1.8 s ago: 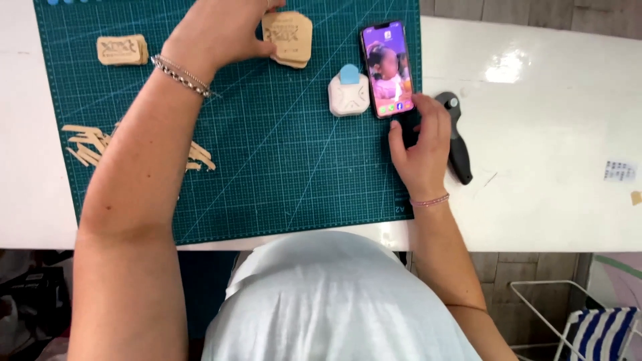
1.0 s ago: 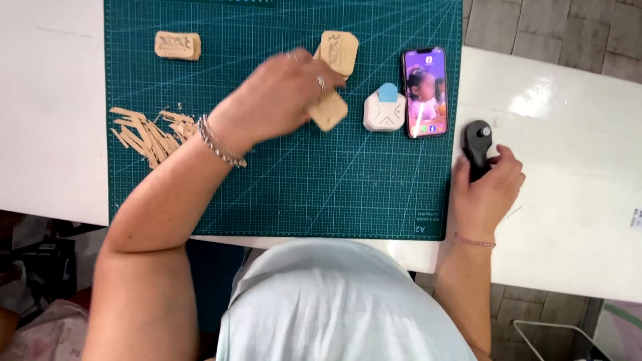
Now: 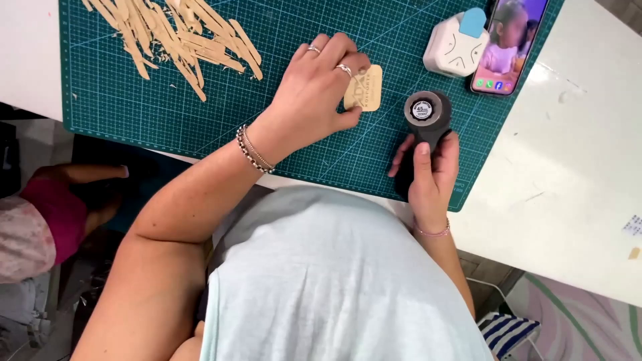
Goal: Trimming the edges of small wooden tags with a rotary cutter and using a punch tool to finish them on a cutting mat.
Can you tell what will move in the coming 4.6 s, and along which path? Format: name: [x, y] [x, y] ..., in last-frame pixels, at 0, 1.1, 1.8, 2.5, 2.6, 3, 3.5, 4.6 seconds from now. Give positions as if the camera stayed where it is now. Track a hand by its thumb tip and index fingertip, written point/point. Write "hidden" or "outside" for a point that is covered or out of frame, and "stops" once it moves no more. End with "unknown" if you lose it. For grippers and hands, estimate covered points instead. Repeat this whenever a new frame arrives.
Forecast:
small printed wooden tag: [363, 87] [346, 97] [345, 98] [345, 97] [345, 98] [346, 97] [346, 95] [344, 90]
black rotary cutter: [422, 140] [391, 142] [388, 141] [385, 138] [385, 138] [386, 138] [387, 138] [387, 132]
left hand: [356, 106]/[361, 67] [343, 116]/[343, 77] [343, 117]/[342, 78] [344, 117]/[341, 79] [343, 116]/[342, 79] [344, 117]/[342, 80] [343, 112]/[342, 80] [337, 105]/[338, 75]
right hand: [422, 143]/[422, 144] [384, 155]/[393, 141] [379, 156]/[393, 141] [375, 154]/[390, 143] [375, 153]/[390, 143] [374, 155]/[391, 142] [373, 154]/[395, 146] [373, 147]/[399, 141]

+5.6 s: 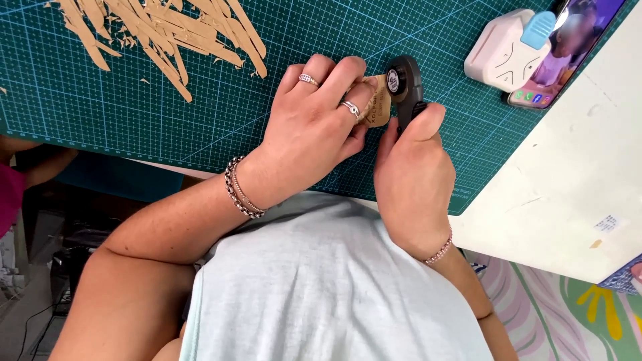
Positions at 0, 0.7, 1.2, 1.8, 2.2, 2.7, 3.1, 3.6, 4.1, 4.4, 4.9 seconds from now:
small printed wooden tag: [372, 100] [372, 102] [371, 107] [380, 113] [372, 113] [368, 109] [367, 108] [367, 108] [367, 106] [368, 103] [367, 100]
black rotary cutter: [409, 102] [408, 122] [403, 144] [467, 137] [416, 152] [404, 150] [406, 148] [405, 147] [400, 137] [402, 136] [402, 129]
left hand: [357, 112]/[366, 85] [358, 123]/[366, 88] [364, 125]/[375, 91] [378, 129]/[392, 81] [375, 122]/[381, 94] [369, 119]/[371, 90] [371, 117]/[370, 88] [369, 116]/[368, 92] [375, 120]/[361, 98] [369, 116]/[358, 99] [365, 115]/[355, 99]
right hand: [396, 121]/[420, 123] [390, 141]/[421, 143] [389, 162]/[420, 160] [448, 146]/[471, 150] [403, 165]/[423, 159] [391, 164]/[412, 157] [393, 164]/[414, 157] [390, 163]/[413, 157] [385, 154]/[415, 157] [386, 153]/[417, 155] [387, 148]/[417, 149]

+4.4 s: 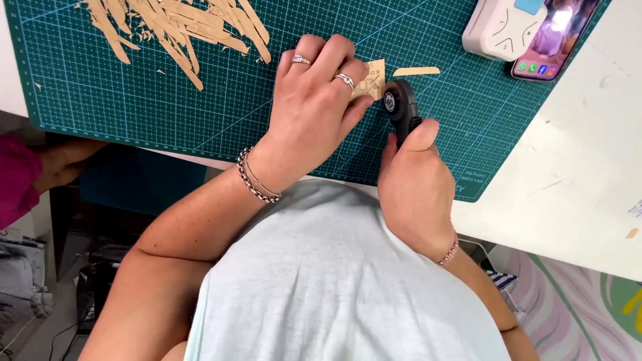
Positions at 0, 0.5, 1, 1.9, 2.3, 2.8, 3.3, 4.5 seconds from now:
small printed wooden tag: [367, 81] [366, 79] [366, 78] [365, 84] [365, 79] [363, 83] [384, 94] [384, 84]
black rotary cutter: [405, 118] [405, 112] [405, 100] [423, 67] [427, 45] [429, 20] hidden [414, 134]
left hand: [370, 95]/[357, 77] [366, 95]/[354, 77] [364, 91]/[353, 76] [369, 100]/[351, 80] [376, 102]/[350, 78] [346, 84]/[383, 65] [376, 106]/[391, 64] [375, 104]/[382, 57]
right hand: [391, 138]/[422, 136] [392, 132]/[422, 129] [393, 122]/[420, 122] [405, 81]/[439, 77] [394, 77]/[440, 72] [404, 26]/[436, 12] unknown

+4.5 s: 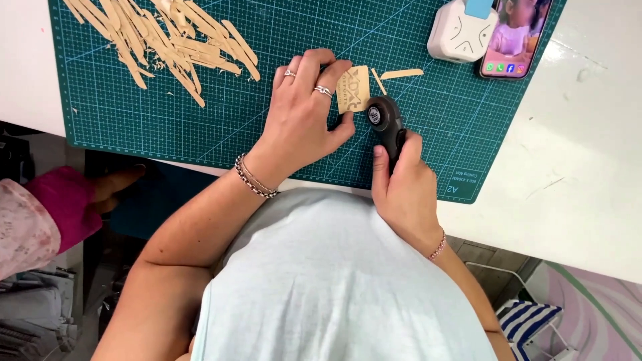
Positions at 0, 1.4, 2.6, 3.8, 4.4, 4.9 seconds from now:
small printed wooden tag: [353, 89] [351, 91] [350, 89] [346, 89] [343, 97] [312, 80]
black rotary cutter: [390, 134] [390, 136] [390, 139] [390, 108] [398, 118] [412, 134]
left hand: [348, 109]/[347, 66] [346, 109]/[346, 72] [344, 99]/[345, 72] [339, 100]/[342, 71] [348, 115]/[333, 83] [303, 85]/[282, 62]
right hand: [381, 152]/[398, 141] [377, 151]/[394, 143] [374, 149]/[397, 151] [368, 110]/[390, 113] [397, 129]/[421, 94] [420, 58]/outside

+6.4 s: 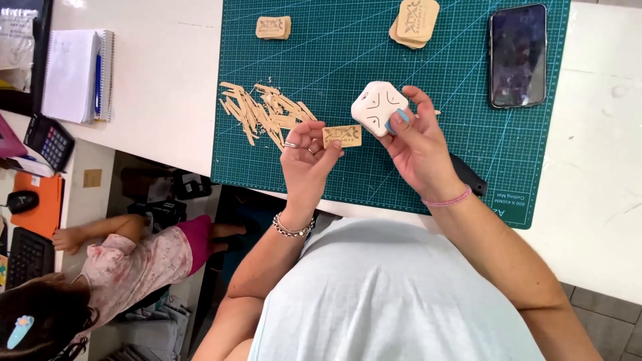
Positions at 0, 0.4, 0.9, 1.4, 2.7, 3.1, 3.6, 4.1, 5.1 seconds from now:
white and blue corner punch: [380, 108] [383, 106] [372, 114] [367, 120] [385, 103] [378, 108] [372, 115] [381, 117] [380, 113]
left hand: [338, 145]/[325, 125] [342, 142]/[325, 128] [341, 138]/[326, 124] [341, 144]/[328, 127] [340, 137]/[332, 119] [332, 132]/[324, 112] [325, 127]/[315, 132] [333, 139]/[329, 126] [344, 137]/[335, 132]
right hand: [395, 114]/[404, 93] [395, 116]/[399, 85] [384, 123]/[384, 92] [376, 130]/[380, 95] [392, 120]/[398, 95] [384, 126]/[392, 95] [378, 133]/[388, 99] [380, 138]/[391, 107] [381, 133]/[392, 106]

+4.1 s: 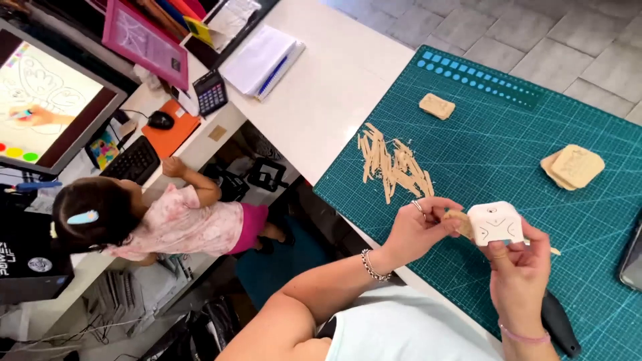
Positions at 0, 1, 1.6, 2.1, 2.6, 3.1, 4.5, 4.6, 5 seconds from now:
small printed wooden tag: [460, 224] [467, 227] [449, 160] [443, 103] [446, 100] [446, 100] hidden hidden hidden
small printed wooden tag: [578, 165] [578, 165] [578, 165] [578, 165] [578, 165] [579, 165] [464, 258] stops
black rotary cutter: [555, 316] [555, 316] [555, 316] [555, 316] [555, 316] [555, 316] [530, 302] stops
white and blue corner punch: [496, 224] [496, 219] [500, 218] [465, 226] [555, 226] [581, 229] [581, 229] [581, 229] hidden
left hand: [457, 221]/[458, 207] [469, 224]/[461, 216] [441, 159]/[437, 152] [437, 97]/[439, 89] [509, 134]/[516, 117] [557, 174]/[597, 137] [454, 276]/[467, 239] [458, 276]/[467, 239] [461, 272]/[470, 242]
right hand: [494, 243]/[520, 223] [497, 239]/[519, 222] [501, 242]/[531, 216] [475, 241]/[494, 215] [562, 237]/[595, 220] [586, 243]/[628, 232] [517, 306]/[524, 302] [518, 307]/[525, 302] [522, 308]/[527, 303]

